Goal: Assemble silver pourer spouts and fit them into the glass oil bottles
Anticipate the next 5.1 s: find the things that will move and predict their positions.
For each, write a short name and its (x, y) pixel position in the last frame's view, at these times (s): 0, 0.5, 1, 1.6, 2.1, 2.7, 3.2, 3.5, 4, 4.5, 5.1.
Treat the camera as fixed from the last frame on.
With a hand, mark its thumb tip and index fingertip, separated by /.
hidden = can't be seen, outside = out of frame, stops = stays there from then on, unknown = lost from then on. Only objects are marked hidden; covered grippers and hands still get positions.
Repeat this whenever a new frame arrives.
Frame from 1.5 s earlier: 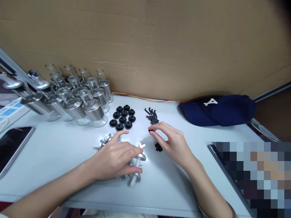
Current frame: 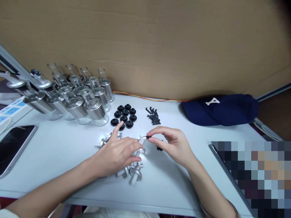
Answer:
silver pourer spout: (141, 148) (142, 148) (143, 152) (144, 154) (143, 154) (142, 147) (143, 145) (142, 145) (143, 143) (143, 142) (144, 140)
small black spout tip: (148, 137) (149, 139) (153, 145) (154, 147) (152, 147) hidden hidden hidden hidden hidden hidden
left hand: (141, 157)/(141, 148) (140, 157)/(143, 150) (141, 162)/(147, 154) (142, 164)/(147, 154) (141, 166)/(146, 155) (133, 145)/(134, 133) (121, 127)/(124, 123) (121, 127)/(124, 122) (125, 131)/(124, 130) (122, 130)/(125, 127) (123, 132)/(126, 132)
right hand: (148, 139)/(147, 137) (149, 138)/(144, 137) (155, 145)/(139, 143) (154, 146)/(143, 147) (152, 145)/(142, 148) (145, 144)/(145, 142) (147, 140)/(147, 139) (147, 140)/(145, 138) (146, 139)/(143, 137) (147, 138)/(144, 136) (147, 136)/(145, 134)

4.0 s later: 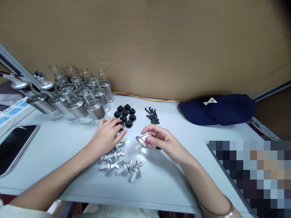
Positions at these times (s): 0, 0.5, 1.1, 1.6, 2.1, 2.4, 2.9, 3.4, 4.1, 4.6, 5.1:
silver pourer spout: (142, 141) (143, 140) (143, 139) (142, 134) (141, 137) (142, 141) (144, 151) (144, 152) (144, 144) (138, 138) (139, 139)
black ribbed stopper: (121, 126) (122, 127) (123, 126) (130, 131) (134, 137) (134, 140) (137, 151) (136, 152) (140, 150) (136, 142) (137, 144)
left hand: (125, 130)/(123, 130) (122, 129)/(125, 126) (123, 131)/(125, 131) (125, 134)/(126, 135) (131, 140)/(133, 135) (132, 143)/(135, 138) (137, 154)/(137, 151) (139, 158)/(136, 155) (137, 150)/(139, 140) (138, 147)/(137, 137) (137, 149)/(139, 139)
right hand: (145, 137)/(142, 135) (145, 136)/(143, 134) (146, 134)/(144, 133) (145, 133)/(149, 133) (143, 139)/(146, 136) (142, 147)/(150, 141) (145, 158)/(151, 149) (145, 158)/(149, 151) (146, 140)/(143, 141) (143, 140)/(139, 134) (140, 148)/(141, 141)

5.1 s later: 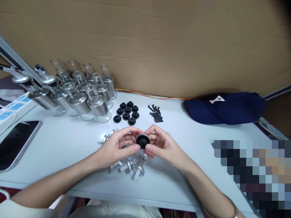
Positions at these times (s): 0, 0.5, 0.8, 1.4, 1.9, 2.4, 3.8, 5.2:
silver pourer spout: (143, 137) (141, 139) (139, 142) (139, 144) (141, 134) (143, 134) (140, 134) (144, 141)
small black spout tip: hidden hidden hidden hidden hidden (140, 123) (137, 122) (142, 128)
black ribbed stopper: (143, 142) (141, 144) (139, 147) (139, 148) (142, 140) (143, 141) (139, 141) (141, 147)
black hooked lever: hidden hidden hidden hidden hidden hidden (158, 121) (148, 123)
left hand: (141, 147)/(143, 136) (141, 152)/(141, 138) (137, 155)/(138, 144) (136, 155)/(136, 146) (138, 144)/(140, 134) (138, 143)/(143, 133) (138, 145)/(144, 134) (141, 150)/(151, 143)
right hand: (145, 146)/(145, 139) (140, 150)/(145, 143) (142, 156)/(143, 146) (143, 157)/(143, 149) (143, 148)/(144, 137) (143, 147)/(147, 140) (166, 126)/(158, 123) (156, 132)/(149, 129)

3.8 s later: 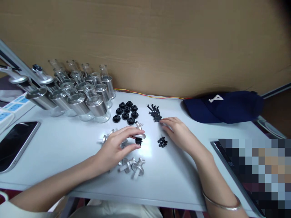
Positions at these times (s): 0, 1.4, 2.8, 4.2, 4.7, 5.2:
silver pourer spout: (140, 134) (143, 141) (144, 142) (142, 140) (141, 136) (143, 134)
small black spout tip: (136, 122) (142, 128) (142, 128) (139, 128) (136, 124) (141, 121)
black ribbed stopper: (139, 141) (141, 147) (142, 149) (141, 149) (142, 143) (142, 141)
black hooked lever: (158, 121) (148, 123) (147, 128) (144, 129) (142, 125) (145, 124)
left hand: (138, 145)/(144, 134) (141, 150)/(151, 142) (141, 153)/(149, 143) (141, 152)/(144, 138) (137, 141)/(136, 126) (137, 139)/(141, 133)
right hand: (165, 126)/(158, 122) (155, 131)/(148, 128) (154, 137)/(149, 137) (142, 147)/(143, 132) (142, 145)/(143, 135) (144, 142)/(147, 135)

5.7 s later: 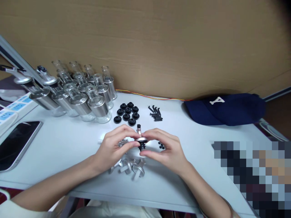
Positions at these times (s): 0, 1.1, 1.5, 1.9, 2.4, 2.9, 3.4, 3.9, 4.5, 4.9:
silver pourer spout: (141, 138) (143, 138) (151, 131) (152, 129) (164, 124) (174, 120) (180, 117) (173, 126) (169, 128) (168, 129)
small black spout tip: (139, 127) (146, 126) (154, 122) (162, 118) (174, 113) (186, 109) (200, 110) (201, 121) (189, 119) (188, 121)
black ribbed stopper: (142, 145) (142, 145) (150, 136) (151, 135) (162, 131) (173, 128) (175, 123) (166, 131) (163, 134) (161, 135)
black hooked lever: (139, 125) (141, 126) (149, 120) (151, 118) (167, 112) (178, 109) (189, 107) (188, 116) (177, 115) (176, 117)
glass oil bottle with steel sleeve: (82, 105) (82, 105) (82, 105) (79, 103) (68, 101) (148, 135) (152, 144) stops
left hand: (138, 142)/(141, 139) (134, 142)/(144, 139) (84, 98)/(57, 81) (77, 92)/(68, 81) (60, 89)/(49, 88) (154, 122)/(150, 115) (162, 134)/(161, 130) (167, 143)/(181, 111) (163, 144)/(171, 123) (161, 145)/(166, 125)
right hand: (140, 153)/(141, 139) (143, 145)/(144, 139) (153, 137)/(147, 132) (153, 134)/(148, 130) (165, 131)/(161, 123) (180, 129)/(173, 118) (174, 137)/(186, 114) (161, 147)/(181, 125) (162, 143)/(166, 127) (161, 142)/(166, 128)

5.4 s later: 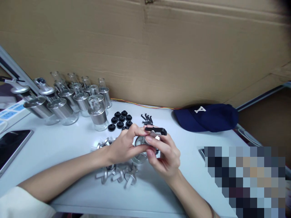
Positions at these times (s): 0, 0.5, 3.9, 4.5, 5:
silver pourer spout: (152, 138) (152, 135) (66, 96) stops
black hooked lever: (156, 130) (153, 128) hidden (60, 90) (60, 90)
glass oil bottle with steel sleeve: (140, 150) (140, 149) (77, 115) stops
silver pourer spout: (130, 179) (130, 179) (130, 179) (131, 177) (129, 170)
left hand: (150, 148)/(149, 136) (149, 147)/(148, 137) (120, 134)/(124, 132) (115, 150)/(114, 133) (109, 164)/(122, 142)
right hand: (149, 148)/(147, 138) (148, 151)/(150, 135) (146, 150)/(140, 147) (132, 195)/(131, 174) (132, 177)/(127, 170)

